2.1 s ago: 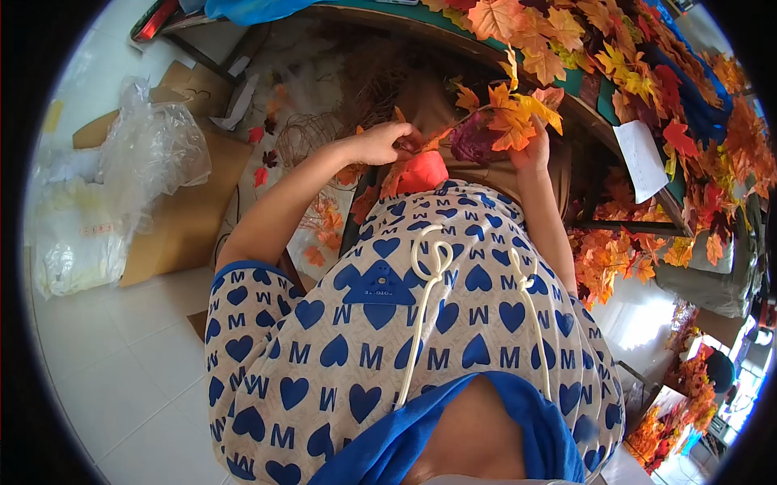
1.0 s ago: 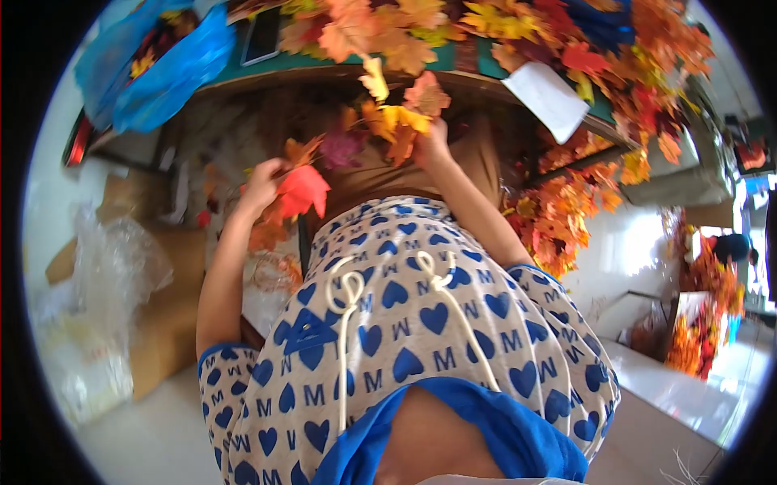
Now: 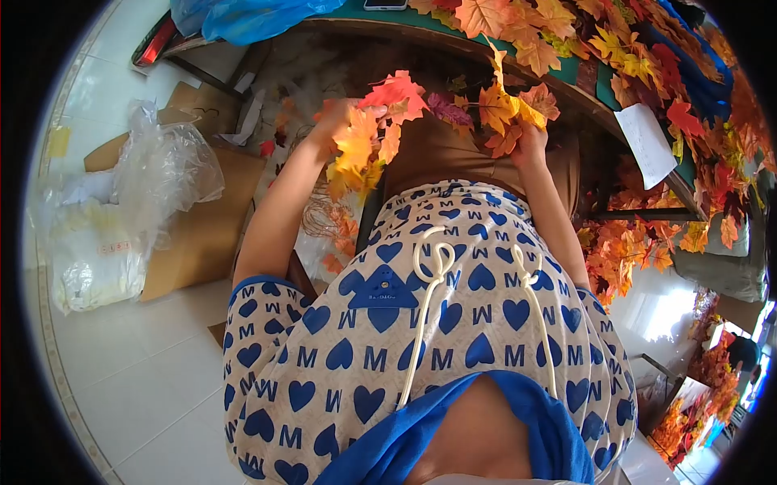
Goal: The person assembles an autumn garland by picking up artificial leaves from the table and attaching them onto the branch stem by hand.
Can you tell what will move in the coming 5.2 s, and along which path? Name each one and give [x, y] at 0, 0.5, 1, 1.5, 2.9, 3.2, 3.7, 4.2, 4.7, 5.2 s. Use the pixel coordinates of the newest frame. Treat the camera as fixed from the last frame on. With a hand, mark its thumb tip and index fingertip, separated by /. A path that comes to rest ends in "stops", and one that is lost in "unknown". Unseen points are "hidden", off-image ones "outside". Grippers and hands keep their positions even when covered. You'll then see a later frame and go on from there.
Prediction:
autumn leaf garland branch: [443, 112] [446, 113] [442, 112] [445, 112] [442, 106] [432, 117] [438, 126] [458, 131] [459, 127] [457, 134]
left hand: [379, 109]/[386, 115] [388, 118]/[392, 120] [387, 120]/[387, 114] [393, 119]/[398, 121] [399, 104]/[398, 113] [401, 99]/[406, 112] [415, 125]/[441, 115] [432, 143]/[441, 113] [437, 139]/[436, 115] [433, 146]/[433, 149]
right hand: [517, 112]/[520, 106] [519, 108]/[517, 104] [523, 108]/[516, 100] [520, 109]/[505, 101] [507, 113]/[501, 100] [494, 145]/[493, 132] [447, 128]/[442, 108] [473, 125]/[454, 115] [453, 135]/[451, 117] [462, 122]/[448, 117]

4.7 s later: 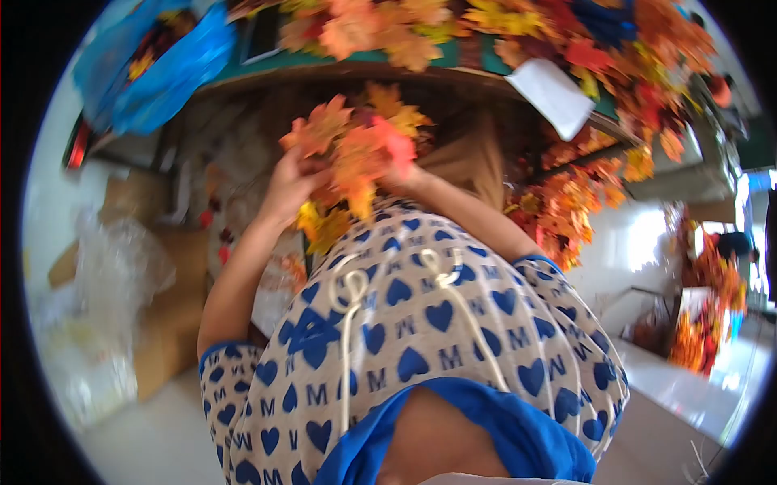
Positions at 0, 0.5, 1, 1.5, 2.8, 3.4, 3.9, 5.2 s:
autumn leaf garland branch: [354, 152] [354, 159] [344, 149] [357, 142] [331, 144] [340, 158] [340, 155] [355, 163]
orange-red maple leaf: hidden hidden hidden hidden [369, 184] [367, 199] [417, 144] hidden
left hand: [335, 172]/[328, 149] [335, 179]/[337, 181] [327, 176]/[336, 166] [328, 171]/[333, 175] [329, 193]/[329, 192] [342, 178]/[349, 180] [314, 185]/[315, 181] [313, 196]/[313, 190]
right hand: [352, 161]/[346, 144] [354, 147]/[342, 145] [351, 159]/[340, 158] [346, 175]/[343, 163] [357, 167]/[354, 163] [354, 179]/[358, 173] [414, 142]/[419, 142] outside

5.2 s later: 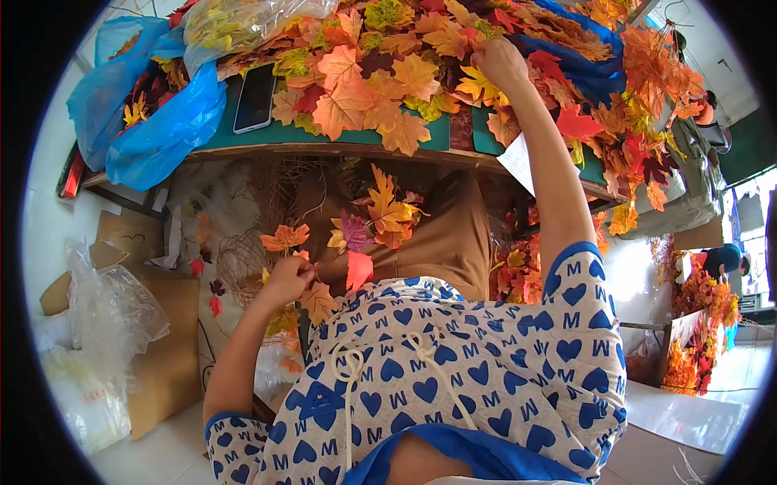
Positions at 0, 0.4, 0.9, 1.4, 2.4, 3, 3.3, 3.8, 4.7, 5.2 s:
autumn leaf garland branch: [346, 242] [320, 243] [320, 247] [301, 263] [317, 250] [310, 254] [311, 258] [314, 269] stops
orange maple leaf sprig: hidden [461, 31] [520, 22] [317, 218] [330, 215] [366, 197] [352, 208] [332, 218] [335, 229] [339, 222]
left hand: [306, 275]/[306, 268] [296, 245]/[297, 249] [299, 240]/[303, 246] [300, 243]/[304, 248] [307, 257]/[307, 244] [312, 256]/[313, 250] [315, 257]/[311, 250] [319, 259]/[314, 256] [319, 261]/[315, 260] [316, 258]/[315, 250]
right hand: [473, 56]/[480, 50] [464, 48]/[469, 44] [506, 16]/[505, 11] [332, 227]/[326, 213] [336, 229]/[335, 222] [364, 209]/[353, 205] [351, 219]/[350, 214] [339, 234]/[339, 225] [339, 238]/[340, 235] [340, 239]/[344, 236]

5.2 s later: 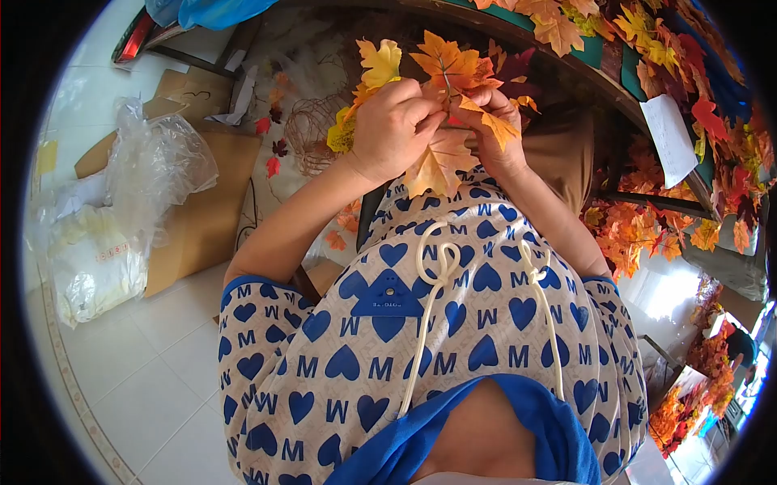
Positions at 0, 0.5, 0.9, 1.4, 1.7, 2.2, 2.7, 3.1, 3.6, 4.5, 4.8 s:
autumn leaf garland branch: [427, 121] [431, 116] [431, 115] [442, 114] [467, 113] [473, 107] [455, 117] [467, 117] [468, 111] [472, 110] [473, 115]
orange maple leaf sprig: [471, 87] [474, 79] [474, 93] [473, 98] [498, 83] [485, 66] [477, 61] [472, 66] [498, 66] [486, 75] [491, 84]
left hand: [435, 115]/[438, 105] [439, 112]/[434, 106] [437, 115]/[439, 103] [443, 113]/[446, 101] [426, 99]/[439, 87] [435, 129]/[446, 113] [439, 110]/[447, 112] [444, 119]/[445, 126] [429, 114]/[434, 121] [434, 119]/[441, 120] [439, 125]/[441, 127]
right hand: [466, 105]/[471, 104] [460, 103]/[470, 99] [464, 108]/[472, 104] [473, 102]/[475, 98] [510, 102]/[505, 92] [486, 89]/[516, 59] [465, 110]/[480, 88] [455, 113]/[463, 102] [529, 104]/[526, 96] [685, 36]/[685, 30] [629, 46]/[624, 35]

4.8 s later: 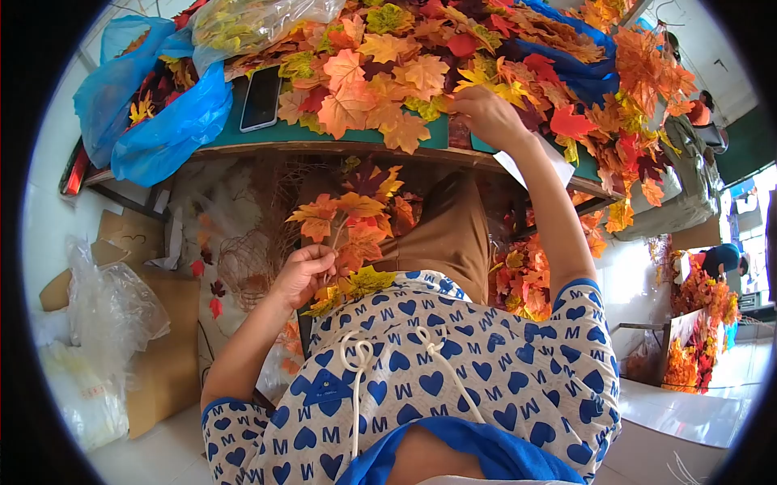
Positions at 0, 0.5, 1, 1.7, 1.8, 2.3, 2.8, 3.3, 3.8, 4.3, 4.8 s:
autumn leaf garland branch: [354, 236] [345, 237] [340, 234] [339, 232] [339, 232] [328, 236] stops
orange maple leaf sprig: [361, 205] [355, 202] [356, 199] [351, 191] [349, 188] [338, 187] [349, 195] [362, 208] [355, 187] stops
yellow-green speckled leaf sprig: hidden hidden hidden outside [439, 15] [357, 225] [338, 250] [337, 263] [362, 214] [351, 219] [348, 220]
left hand: [330, 254]/[333, 254] [327, 252]/[330, 255] [325, 251]/[329, 249] [320, 244]/[323, 252] [317, 240]/[321, 243] [317, 244]/[323, 240] [325, 251]/[337, 243] [325, 259]/[342, 254] [332, 252]/[338, 240] stops
right hand: [464, 114]/[458, 106] [364, 62]/[349, 58] [303, 81]/[307, 59] outside [465, 2]/[450, 1] [373, 206]/[356, 210] [343, 244]/[338, 231] [357, 265]/[344, 250] [359, 227]/[353, 225] [353, 233]/[347, 234] [351, 236]/[347, 232]

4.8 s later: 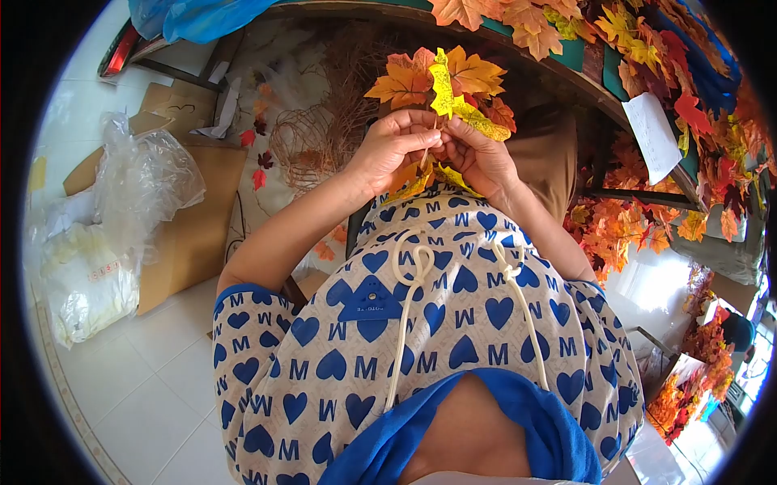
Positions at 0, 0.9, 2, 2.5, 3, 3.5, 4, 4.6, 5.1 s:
autumn leaf garland branch: [435, 115] [436, 117] [439, 114] [437, 114] [444, 115] [472, 98] [474, 106] [455, 92] [499, 76]
orange maple leaf sprig: [476, 75] [479, 77] [482, 96] [488, 99] [488, 99] hidden hidden hidden hidden
yellow-green speckled leaf sprig: [456, 103] [461, 106] [458, 108] [464, 122] [462, 110] [517, 68] [491, 60] [497, 35] [560, 34]
left hand: [436, 133]/[439, 122] [432, 132]/[435, 122] [429, 128]/[434, 109] [428, 129]/[433, 109] [430, 130]/[432, 122] [389, 105]/[401, 87] [434, 168]/[448, 133] [383, 78]/[405, 73] [412, 96]/[459, 136]
right hand: [456, 121]/[450, 117] [445, 128]/[450, 115] [447, 125]/[447, 112] [440, 135]/[438, 120] [446, 130]/[445, 120] [505, 84]/[490, 82] [492, 81]/[476, 79] [512, 59]/[491, 55] [562, 38]/[543, 26]

